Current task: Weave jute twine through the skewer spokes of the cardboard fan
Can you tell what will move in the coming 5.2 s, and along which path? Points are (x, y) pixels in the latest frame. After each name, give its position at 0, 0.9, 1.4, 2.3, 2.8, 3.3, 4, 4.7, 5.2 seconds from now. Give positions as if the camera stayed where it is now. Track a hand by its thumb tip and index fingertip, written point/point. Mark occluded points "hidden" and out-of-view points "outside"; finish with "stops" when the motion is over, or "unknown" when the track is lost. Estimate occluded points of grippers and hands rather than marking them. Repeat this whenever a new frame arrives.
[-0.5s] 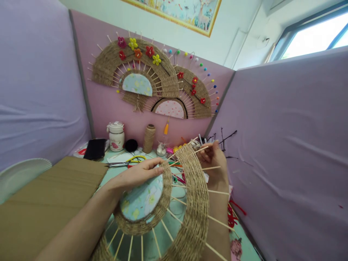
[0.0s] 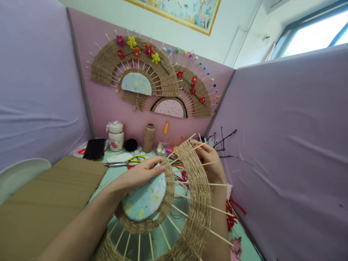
half-circle jute fan with bare skewer spokes: (162, 209) (162, 206) (160, 204) (158, 194) (158, 190) (154, 186) (151, 180) (154, 177) (157, 179)
left hand: (168, 167)/(170, 168) (165, 162)/(163, 166) (162, 161)/(161, 165) (155, 152)/(153, 155) (153, 150)/(151, 153) (150, 148)/(147, 149) (145, 142)/(138, 144) (145, 141)/(141, 143) (152, 153)/(152, 156)
right hand: (194, 146)/(191, 144) (194, 147)/(193, 148) (198, 144)/(197, 149) (215, 138)/(195, 147) (213, 138)/(195, 146) (208, 138)/(194, 145) (215, 139)/(195, 147) (195, 142)/(190, 147) (194, 141)/(191, 148)

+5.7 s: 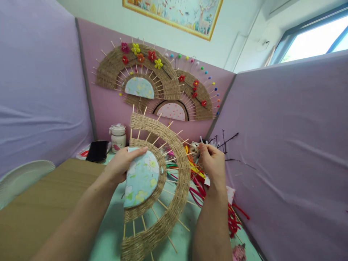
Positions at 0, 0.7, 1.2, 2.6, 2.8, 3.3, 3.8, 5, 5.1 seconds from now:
half-circle jute fan with bare skewer spokes: (156, 181) (155, 175) (151, 168) (146, 155) (146, 154) (138, 147) (130, 140) (142, 138) (140, 138)
left hand: (150, 150)/(149, 154) (140, 146)/(142, 146) (136, 141)/(136, 140) (125, 137)/(128, 135) (124, 137)/(126, 135) (116, 134)/(118, 134) unknown
right hand: (200, 143)/(198, 152) (211, 145)/(193, 153) (203, 143)/(194, 151) (198, 145)/(191, 157) (201, 146)/(189, 155) (193, 146)/(184, 153) (188, 146)/(184, 152) (192, 150)/(191, 149) (195, 147)/(192, 147)

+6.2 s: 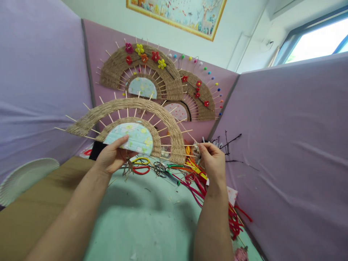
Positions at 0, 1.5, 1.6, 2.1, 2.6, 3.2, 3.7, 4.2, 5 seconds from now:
half-circle jute fan with bare skewer spokes: (132, 129) (126, 126) (125, 126) (127, 127) (130, 130) (130, 131) (137, 133) (128, 127) (131, 127)
left hand: (130, 138)/(132, 130) (128, 136)/(127, 127) (128, 136)/(125, 126) (125, 136)/(126, 130) (128, 138)/(128, 132) (128, 139)/(129, 134) (127, 138)/(128, 133) (122, 135)/(122, 131) (123, 135)/(124, 131)
right hand: (199, 144)/(197, 147) (187, 149)/(185, 152) (185, 150)/(184, 152) (182, 151)/(179, 153) (184, 153)/(184, 158) (187, 158)/(185, 160) (188, 153)/(188, 157) (187, 140)/(188, 137) unknown

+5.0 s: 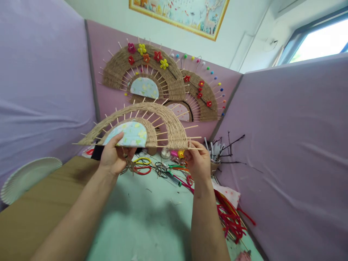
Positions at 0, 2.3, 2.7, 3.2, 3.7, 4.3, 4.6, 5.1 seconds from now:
half-circle jute fan with bare skewer spokes: (133, 127) (145, 143) (144, 142) (142, 146) (147, 157) (148, 155) (145, 156) (146, 158)
left hand: (125, 135)/(125, 131) (126, 138)/(131, 136) (130, 140)/(132, 136) (128, 134)/(129, 133) (133, 139)/(134, 139) (133, 138)/(135, 139) (130, 134)/(133, 136) (133, 137)/(133, 136)

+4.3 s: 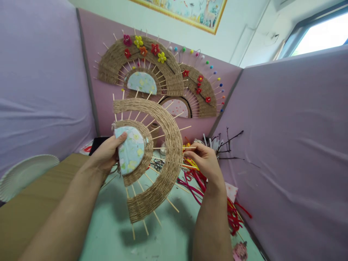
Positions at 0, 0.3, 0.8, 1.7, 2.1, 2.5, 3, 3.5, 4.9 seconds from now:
half-circle jute fan with bare skewer spokes: (145, 151) (142, 152) (143, 154) (142, 171) (128, 202) (129, 229) (134, 257) (136, 231) (136, 231)
spool of jute twine: hidden hidden hidden hidden (157, 139) (157, 139) (157, 139) (157, 139) (148, 139)
left hand: (130, 134)/(132, 135) (127, 131)/(131, 132) (130, 133)/(130, 133) (136, 143)/(137, 143) (125, 162)/(125, 165) (114, 192)/(119, 192) (123, 213)/(123, 215) (147, 167)/(139, 156) (129, 135)/(113, 129)
right hand: (185, 152)/(187, 154) (184, 152)/(186, 154) (187, 151)/(189, 153) (186, 153)/(188, 154) (173, 164)/(175, 165) (166, 173)/(166, 175) (189, 164)/(184, 159) (189, 166)/(184, 159) (183, 146)/(185, 131)

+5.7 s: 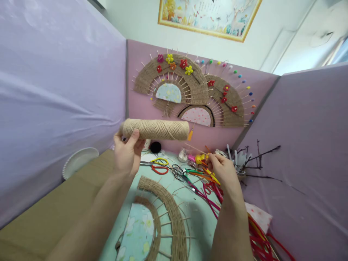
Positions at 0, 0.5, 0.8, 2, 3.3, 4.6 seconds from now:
spool of jute twine: (156, 130) (170, 148) (168, 147) (168, 141) (156, 133) hidden
left hand: (139, 129)/(128, 128) (148, 130)/(146, 131) (156, 137)/(145, 133) (159, 142)/(146, 138) (147, 133)/(132, 131) unknown
right hand: (208, 153)/(207, 164) (210, 159)/(208, 161) (210, 148)/(200, 142) (161, 157)/(158, 155) (222, 154)/(222, 165) (198, 155)/(199, 163)

